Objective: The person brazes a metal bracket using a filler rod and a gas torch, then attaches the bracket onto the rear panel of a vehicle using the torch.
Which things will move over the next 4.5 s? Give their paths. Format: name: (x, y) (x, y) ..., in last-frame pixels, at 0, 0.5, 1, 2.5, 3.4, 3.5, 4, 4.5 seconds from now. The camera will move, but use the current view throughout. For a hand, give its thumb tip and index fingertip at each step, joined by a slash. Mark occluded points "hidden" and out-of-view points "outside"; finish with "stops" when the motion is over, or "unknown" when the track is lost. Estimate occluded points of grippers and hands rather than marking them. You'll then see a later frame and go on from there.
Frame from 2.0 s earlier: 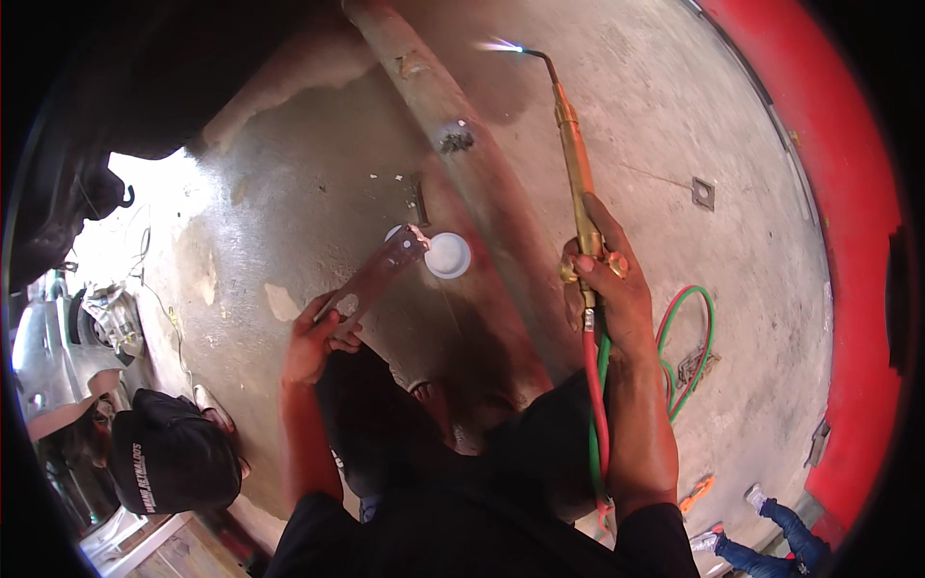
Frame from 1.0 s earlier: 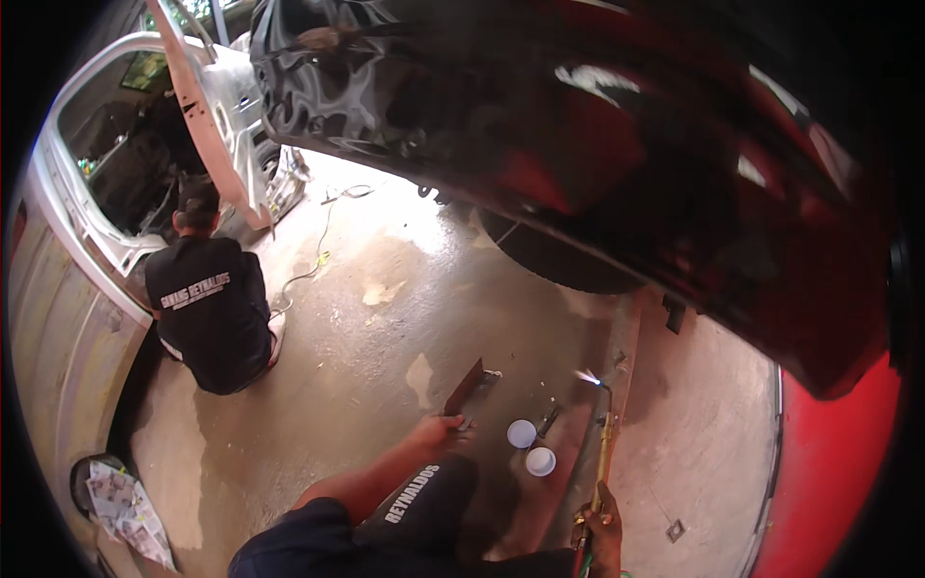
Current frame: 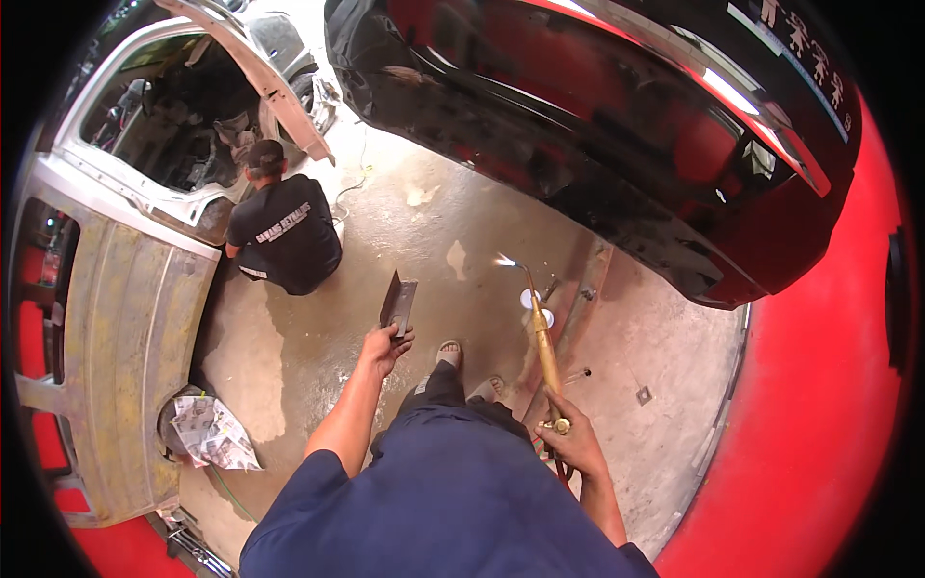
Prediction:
brass gas torch with hoses: (546, 354) (512, 321) (418, 224) (426, 189) (391, 168) (392, 166) stops
metal channel bracket with holes: (397, 305) (335, 257) (326, 189) (336, 134) (359, 133) (361, 133) (364, 135) (373, 128)
left hand: (393, 323)/(399, 321) (340, 296)/(350, 287) (318, 224)/(327, 211) (324, 163)/(330, 154) (339, 161)/(349, 153) (341, 161)/(351, 153) (344, 162)/(352, 154) (356, 153)/(364, 147)
right hand: (539, 429)/(545, 391) (507, 419)/(519, 364) (387, 309)/(423, 261) (415, 247)/(433, 226) (341, 215)/(374, 193) (345, 212)/(377, 189) unknown

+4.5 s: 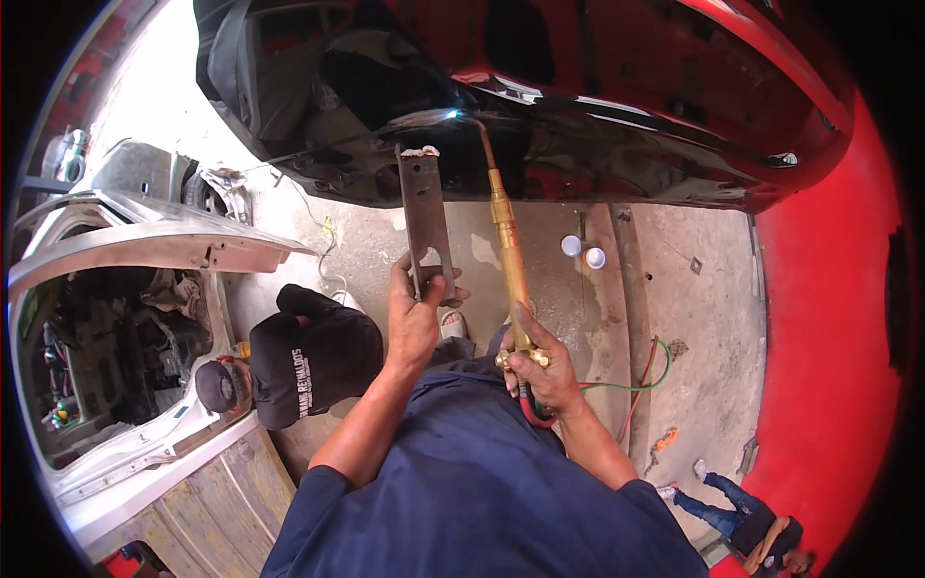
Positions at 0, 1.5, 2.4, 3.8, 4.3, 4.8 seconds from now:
brass gas torch with hoses: (512, 260) (521, 256) (533, 250) (531, 240) (532, 240) hidden
metal channel bracket with holes: (425, 223) (452, 193) (453, 188) stops
left hand: (438, 275)/(428, 254) (469, 244)/(457, 222) (475, 238)/(460, 217) stops
right hand: (509, 362)/(516, 306) (525, 366)/(531, 307) (544, 366)/(544, 309) (547, 355)/(545, 301) (548, 356)/(545, 301) unknown

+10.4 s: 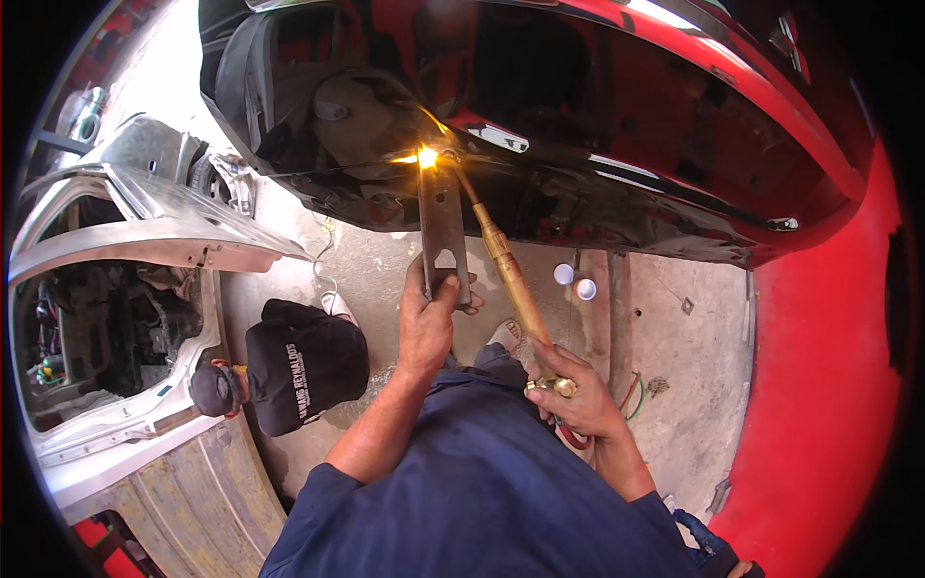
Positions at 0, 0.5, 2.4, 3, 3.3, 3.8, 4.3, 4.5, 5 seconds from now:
brass gas torch with hoses: (512, 276) (511, 275) (527, 286) (527, 278) stops
right hand: (530, 398)/(527, 341) (532, 396)/(528, 339) (545, 408)/(544, 352) (540, 402)/(541, 347) stops

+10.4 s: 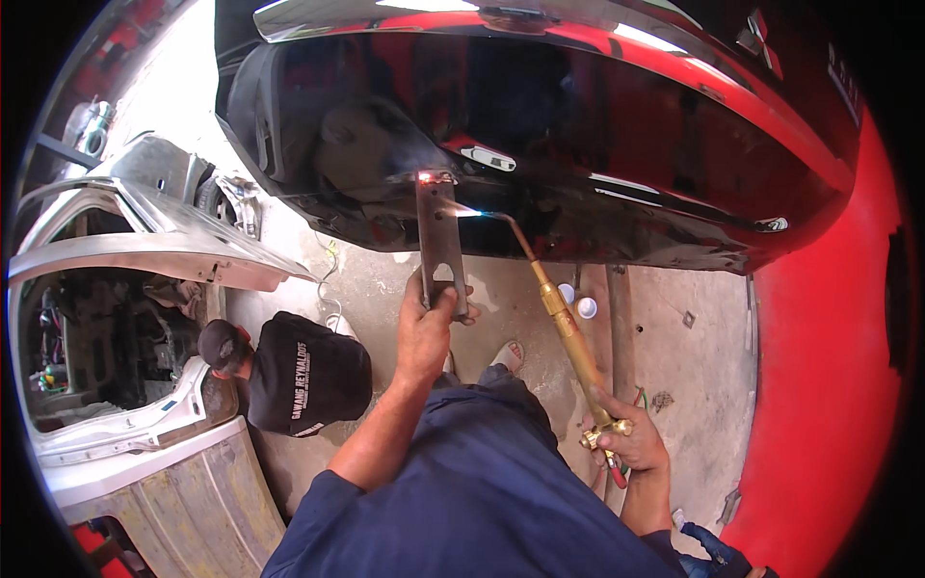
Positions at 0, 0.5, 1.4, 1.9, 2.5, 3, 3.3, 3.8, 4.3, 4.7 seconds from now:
brass gas torch with hoses: (567, 329) (561, 326) (575, 355) (550, 384) (539, 409) (594, 383) (612, 381) (612, 383) (605, 382) (604, 380)
metal channel bracket with holes: (439, 241) (437, 244) (433, 243) (442, 242) (445, 245) (418, 238) stops
left hand: (450, 288)/(446, 270) (446, 290)/(442, 271) (438, 299)/(430, 274) (448, 302)/(444, 275) (460, 326)/(430, 280) (418, 307)/(401, 279) (417, 309)/(397, 288) (417, 306)/(399, 286) (423, 305)/(399, 286) (425, 304)/(401, 285)
right hand: (598, 442)/(592, 390) (614, 431)/(591, 383) (626, 448)/(606, 401) (590, 477)/(575, 431) (554, 494)/(552, 451) (618, 448)/(605, 415) (638, 444)/(620, 413) (632, 449)/(621, 415) stops

